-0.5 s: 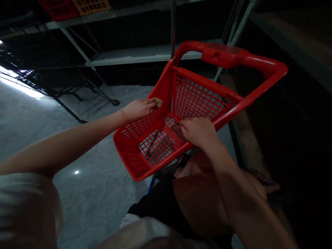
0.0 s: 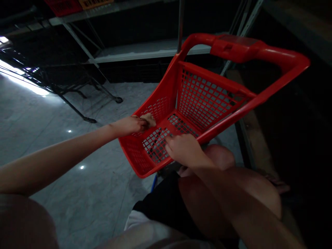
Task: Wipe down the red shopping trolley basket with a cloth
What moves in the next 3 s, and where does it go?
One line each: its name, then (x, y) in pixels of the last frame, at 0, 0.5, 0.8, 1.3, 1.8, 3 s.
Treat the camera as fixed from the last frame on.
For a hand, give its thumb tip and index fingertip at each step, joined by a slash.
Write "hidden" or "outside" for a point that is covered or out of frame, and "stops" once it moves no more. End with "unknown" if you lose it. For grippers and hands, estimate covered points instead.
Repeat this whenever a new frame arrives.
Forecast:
red shopping trolley: (179, 118) (178, 106) (173, 103) (163, 97) (160, 96) (158, 96)
beige cloth: hidden (153, 143) (185, 145) (187, 134) hidden (202, 119)
right hand: (168, 144)/(168, 145) (190, 115)/(189, 116) (190, 127)/(186, 125) (191, 113)/(194, 94) (190, 104)/(194, 90) (201, 100)/(195, 99)

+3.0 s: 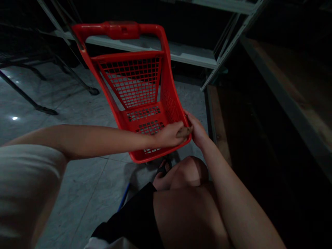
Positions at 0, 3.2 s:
red shopping trolley: (141, 100) (135, 125)
beige cloth: (184, 132) (116, 134)
left hand: (184, 132)/(180, 130) (109, 139)/(113, 134)
right hand: (186, 113)/(180, 109) (176, 123)/(174, 118)

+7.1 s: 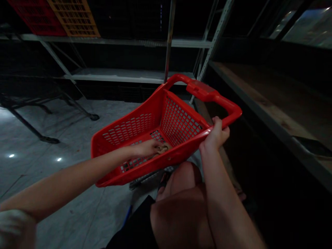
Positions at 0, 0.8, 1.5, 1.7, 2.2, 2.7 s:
red shopping trolley: (161, 138) (162, 132) (159, 130) (160, 134) (157, 149) (156, 150)
beige cloth: hidden (170, 104) (181, 92) (180, 97) (161, 89) (191, 105)
right hand: (219, 118)/(224, 119) (207, 123)/(215, 125) (201, 123)/(211, 124) (207, 120)/(216, 119) (218, 116)/(223, 111) (203, 122)/(211, 106)

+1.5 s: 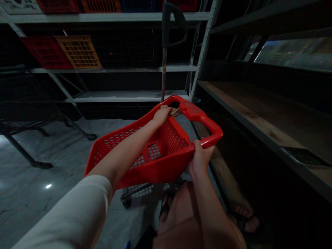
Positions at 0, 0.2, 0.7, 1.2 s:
red shopping trolley: (156, 149) (157, 152) (155, 169) (154, 171)
beige cloth: (174, 111) (172, 116) (155, 110) (183, 123)
left hand: (170, 112)/(173, 112) (176, 126)/(185, 123) (159, 116)/(166, 112) (179, 134)/(191, 128)
right hand: (194, 140)/(204, 140) (199, 136)/(208, 134) (209, 132)/(213, 127) (196, 138)/(201, 123)

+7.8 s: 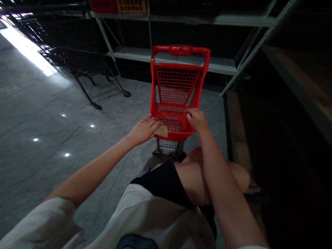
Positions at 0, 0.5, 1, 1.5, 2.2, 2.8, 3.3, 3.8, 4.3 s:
red shopping trolley: (175, 99) (176, 94) (180, 92) (178, 91) (180, 102) (177, 101) (175, 98) stops
beige cloth: (161, 130) (176, 124) (185, 115) (184, 109) (210, 106) (215, 109) (194, 107) (179, 107) (198, 113)
left hand: (157, 132)/(161, 126) (173, 124)/(174, 121) (171, 110)/(173, 103) (170, 104)/(168, 101) (184, 110)/(175, 108) (180, 107)/(170, 104) (179, 105)/(169, 103) (175, 106)/(167, 105) (178, 108)/(167, 105)
right hand: (188, 114)/(183, 115) (180, 117)/(176, 114) (186, 116)/(186, 114) (182, 108)/(181, 110) (210, 106)/(207, 108) (216, 109)/(214, 107) (197, 110)/(196, 104) (183, 108)/(181, 105) (207, 115)/(202, 111)

